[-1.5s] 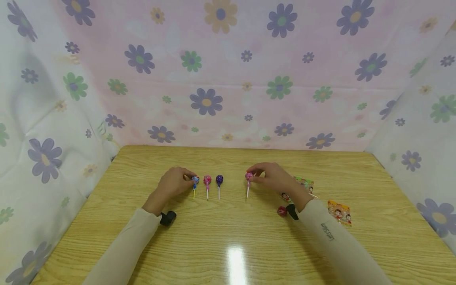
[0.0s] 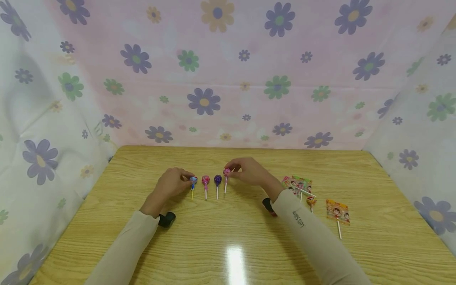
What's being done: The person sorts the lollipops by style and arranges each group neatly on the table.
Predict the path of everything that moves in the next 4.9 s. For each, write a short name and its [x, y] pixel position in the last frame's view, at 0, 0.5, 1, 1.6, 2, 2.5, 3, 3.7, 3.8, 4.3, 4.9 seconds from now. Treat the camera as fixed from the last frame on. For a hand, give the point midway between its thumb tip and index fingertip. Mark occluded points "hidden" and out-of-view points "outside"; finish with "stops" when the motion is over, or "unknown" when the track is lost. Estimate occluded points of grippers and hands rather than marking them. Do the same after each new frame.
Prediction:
right hand: [230, 173] [232, 177] [232, 178] [233, 177] [244, 173] [288, 189] [312, 196] [314, 198] [314, 198] [319, 202] [321, 202]

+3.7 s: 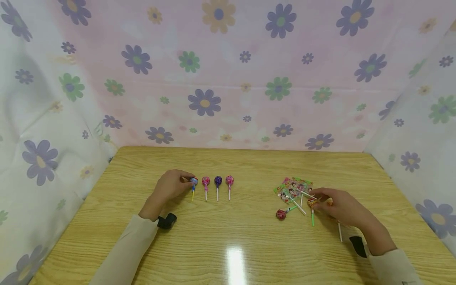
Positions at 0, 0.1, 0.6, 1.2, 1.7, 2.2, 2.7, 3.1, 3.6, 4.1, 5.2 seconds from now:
orange round lollipop with green stick: [312, 206] [312, 206] [316, 206] [319, 207] [319, 206] [322, 205] [324, 201] [325, 200] [325, 199] [323, 198] [314, 192]
right hand: [315, 200] [315, 200] [320, 204] [322, 204] [322, 204] [324, 201] [328, 197] [328, 196] [328, 196] [327, 194] [317, 189]

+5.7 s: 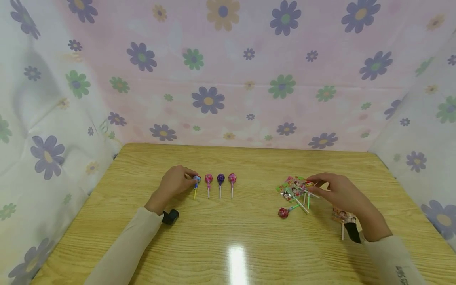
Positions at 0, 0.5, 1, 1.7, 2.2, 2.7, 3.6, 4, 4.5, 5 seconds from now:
orange round lollipop with green stick: [309, 188] [299, 183] [290, 180] [277, 175] [267, 173] [256, 172] [245, 174] [244, 176] [243, 178] [243, 180]
right hand: [312, 185] [302, 182] [293, 180] [280, 174] [269, 172] [259, 170] [247, 173] [246, 174] [244, 176] [245, 179]

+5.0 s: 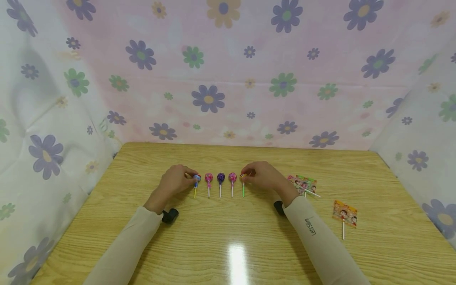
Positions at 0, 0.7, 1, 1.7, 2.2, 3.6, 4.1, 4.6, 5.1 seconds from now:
right hand: [245, 178] [246, 178] [246, 178] [246, 177] [252, 171] [294, 210] [293, 213] stops

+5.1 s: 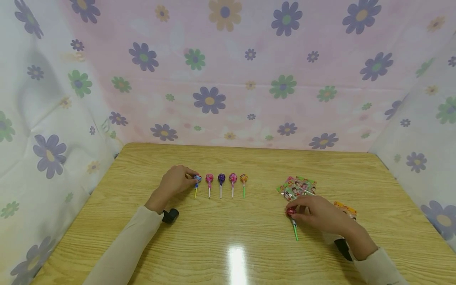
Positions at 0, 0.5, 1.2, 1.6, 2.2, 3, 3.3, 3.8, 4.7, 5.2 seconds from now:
dark red round lollipop with green stick: [292, 214] [292, 208] [288, 200] [286, 196] [282, 192] [274, 185] [270, 183] [265, 180] [257, 180] [255, 181]
right hand: [293, 214] [293, 208] [290, 199] [288, 196] [284, 191] [276, 185] [272, 182] [267, 179] [260, 178] [257, 179]

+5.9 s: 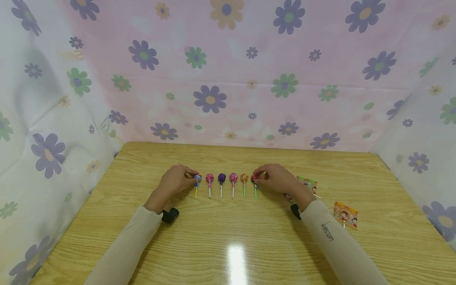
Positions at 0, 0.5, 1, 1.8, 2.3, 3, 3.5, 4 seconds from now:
left hand: [202, 177] [202, 177] [211, 165] [285, 190] [295, 194] [289, 194] [291, 194] [292, 197]
right hand: [258, 179] [282, 175] [314, 181] [313, 189] stops

